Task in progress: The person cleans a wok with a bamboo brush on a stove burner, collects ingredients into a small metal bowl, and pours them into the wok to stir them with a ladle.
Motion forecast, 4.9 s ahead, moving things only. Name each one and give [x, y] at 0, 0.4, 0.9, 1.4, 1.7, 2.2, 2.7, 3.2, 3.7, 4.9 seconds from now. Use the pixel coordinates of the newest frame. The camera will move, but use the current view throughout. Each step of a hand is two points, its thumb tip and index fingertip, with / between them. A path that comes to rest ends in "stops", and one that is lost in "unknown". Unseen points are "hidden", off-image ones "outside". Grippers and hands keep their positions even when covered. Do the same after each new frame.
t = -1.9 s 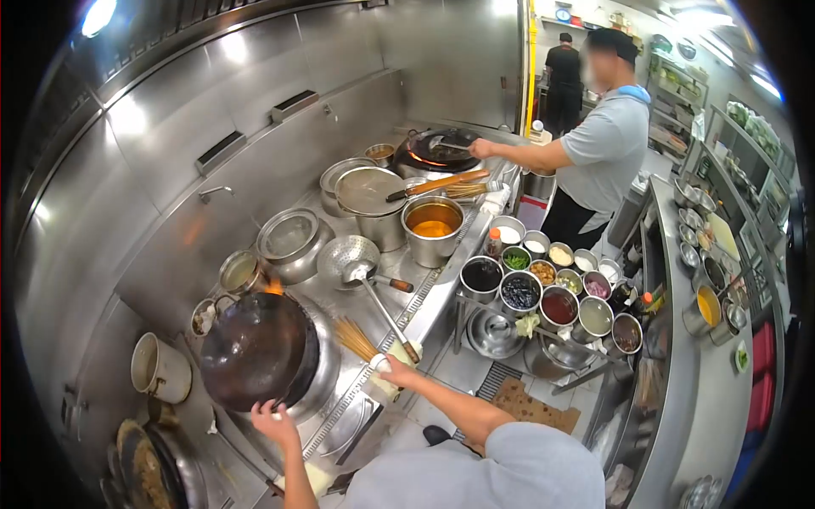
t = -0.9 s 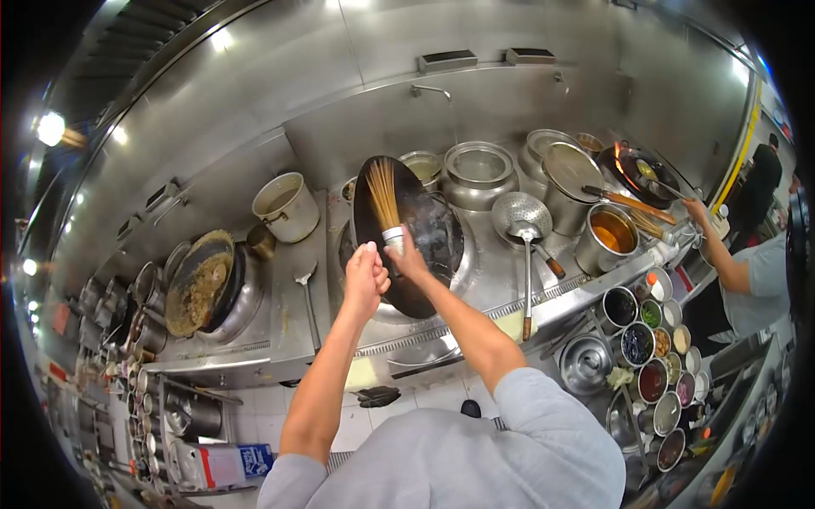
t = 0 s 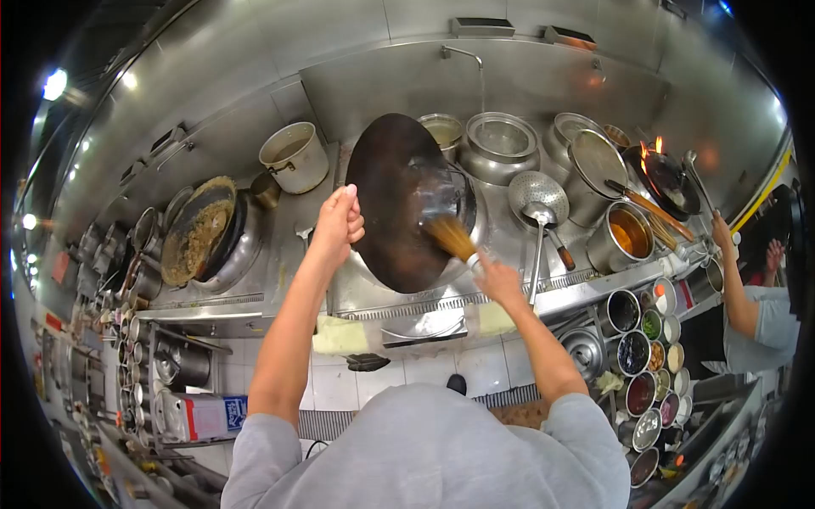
large black wok: [400, 204] [382, 220] [402, 203] [406, 197] stops
bamboo wok brush: [455, 242] [498, 233] [480, 192] [449, 176] [401, 163] [418, 235] [418, 202] [442, 153] [432, 245] [413, 220]
left hand: [350, 185]/[349, 206] [316, 212]/[318, 228] [379, 241]/[386, 251] [368, 302]/[373, 298] [392, 260]/[393, 254] [420, 256]/[418, 256] [418, 262]/[415, 249] [415, 283]/[415, 261] [417, 294]/[419, 271] [416, 339]/[425, 332]
right hand: [476, 279]/[484, 250] [508, 272]/[519, 255] [476, 234]/[495, 216] [468, 198]/[465, 173] [386, 192]/[401, 177] [444, 217]/[446, 200] [427, 210]/[434, 197] [438, 186]/[456, 165] [473, 224]/[473, 197] [439, 221]/[449, 204]

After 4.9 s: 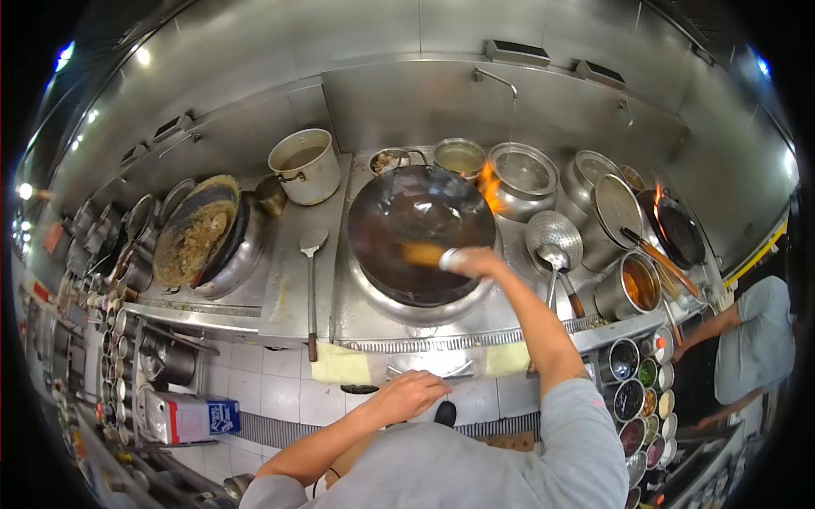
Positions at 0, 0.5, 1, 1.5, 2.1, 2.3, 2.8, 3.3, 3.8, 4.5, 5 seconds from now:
bamboo wok brush: [432, 256] [515, 207] [512, 311] [512, 319] stops
left hand: [435, 395]/[445, 388] [434, 340]/[442, 318] [433, 330]/[440, 295] [431, 325]/[442, 301] [515, 458]/[534, 454] [465, 487]/[467, 483] [515, 505]/[512, 499] [543, 489]/[544, 484] outside/[568, 508] outside/[570, 507] [570, 506]/[567, 502]
right hand: [461, 263]/[472, 245] [511, 250]/[529, 233] [509, 344]/[527, 330] [490, 474]/[498, 465] outside outside outside unknown

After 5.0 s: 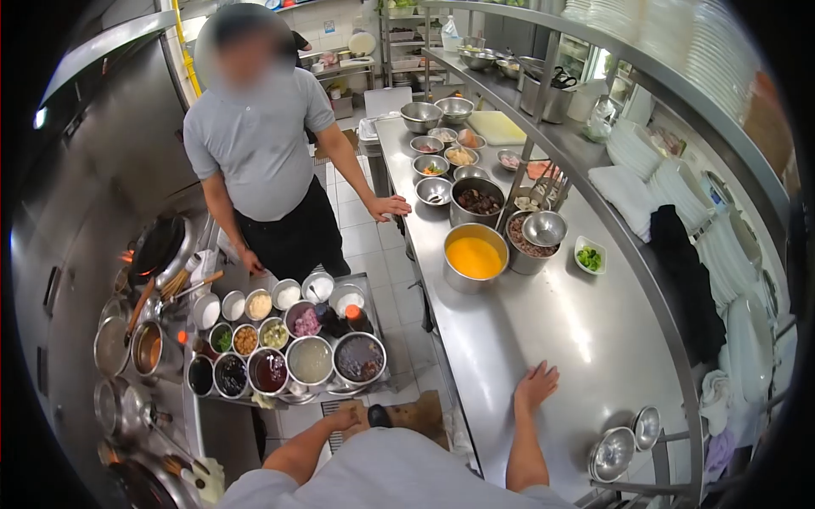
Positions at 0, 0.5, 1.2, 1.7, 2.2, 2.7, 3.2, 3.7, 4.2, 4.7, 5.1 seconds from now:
small metal bowl: [471, 174] [471, 174] [471, 174] [471, 174] [471, 174] [471, 174] [467, 172] [466, 174] [437, 152] [238, 397] [233, 443]
left hand: [359, 422]/[360, 420] [353, 478]/[353, 475] [279, 505]/[287, 502] outside [228, 501]/[233, 481] [220, 483]/[244, 458] [301, 317]/[332, 277] [308, 320]/[330, 281] [264, 418]/[263, 361] [252, 438]/[251, 432] [237, 488]/[233, 489]
right hand: [534, 367]/[548, 360] [485, 397]/[493, 382] [434, 485]/[439, 486] [381, 481]/[382, 476] [363, 369]/[359, 357] [480, 201]/[484, 190] [463, 165]/[465, 167] [461, 174]/[463, 175] [437, 162]/[438, 160] [272, 409]/[268, 408] [263, 454]/[258, 453]

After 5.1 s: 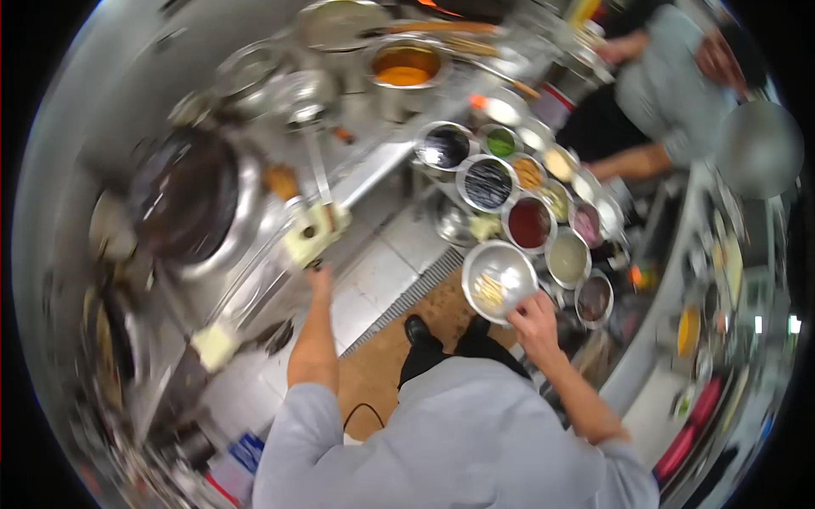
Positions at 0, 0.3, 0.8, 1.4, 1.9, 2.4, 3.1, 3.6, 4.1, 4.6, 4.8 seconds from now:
small metal bowl: [499, 280] [498, 260] [508, 252] [539, 223] [549, 212] [542, 200] [551, 208] [518, 201] [532, 202] [518, 196] [512, 191]
left hand: [329, 259]/[320, 254] [353, 259]/[330, 246] [459, 223]/[463, 237] [507, 219]/[505, 224] [518, 207]/[516, 212] [517, 195]/[511, 200] [525, 205]/[520, 209] [487, 206]/[485, 212] [501, 206]/[498, 212] [486, 204]/[486, 207] [482, 199]/[481, 205]
right hand: [516, 319]/[513, 314] [512, 297]/[510, 293] [531, 283]/[531, 282] [546, 205]/[544, 204] [549, 214]/[540, 202] [558, 192]/[556, 186] [561, 182]/[554, 169] [568, 187]/[566, 188] [583, 191]/[581, 188] [541, 166]/[540, 169] [538, 167]/[537, 166]

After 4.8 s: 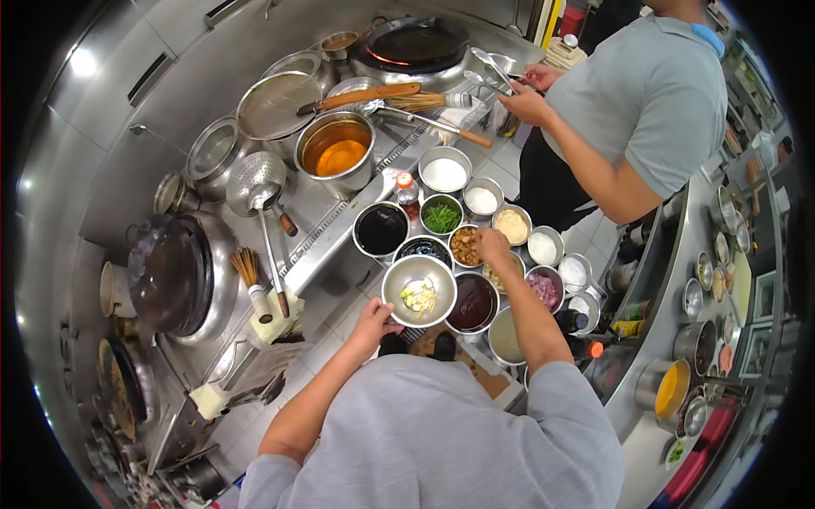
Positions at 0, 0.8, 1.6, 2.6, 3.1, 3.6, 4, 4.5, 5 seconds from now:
small metal bowl: [419, 291] [438, 273] [448, 284] [441, 274] [336, 310] [199, 328] [197, 324] [195, 324] [187, 321]
long metal ladle: [270, 252] [270, 252] [270, 252] [270, 252] [270, 252] [268, 253] [221, 217] [284, 204] [305, 183]
left hand: [392, 300]/[392, 305] [414, 280]/[414, 285] [421, 289]/[420, 294] [414, 287]/[415, 287] [316, 328]/[320, 329] [186, 336]/[186, 341] [183, 330]/[183, 334] [181, 332]/[181, 337] [176, 334]/[176, 340]
right hand: [480, 238]/[480, 236] [490, 250]/[487, 248] [496, 244]/[493, 243] [504, 247]/[500, 236] [398, 303]/[395, 292] [282, 291]/[280, 295] [231, 270]/[237, 265] [283, 257]/[294, 245] [305, 241]/[322, 217]

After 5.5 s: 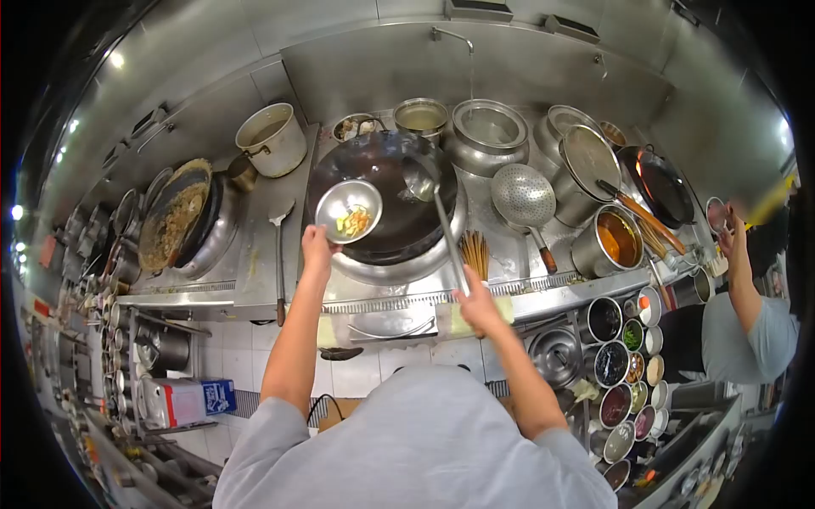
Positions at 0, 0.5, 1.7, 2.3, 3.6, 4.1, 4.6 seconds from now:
small metal bowl: [349, 211] [359, 177] [587, 371] outside hidden hidden hidden
long metal ladle: [444, 229] [405, 231] [473, 308] hidden [407, 240] [409, 252] [409, 252]
left hand: [326, 221]/[326, 227] [347, 185]/[348, 180] [560, 362]/[561, 354] outside [398, 403]/[399, 397] [396, 366]/[399, 360] [413, 379]/[413, 374]
right hand: [457, 286]/[468, 263] [418, 281]/[421, 274] [559, 420]/[582, 408] unknown

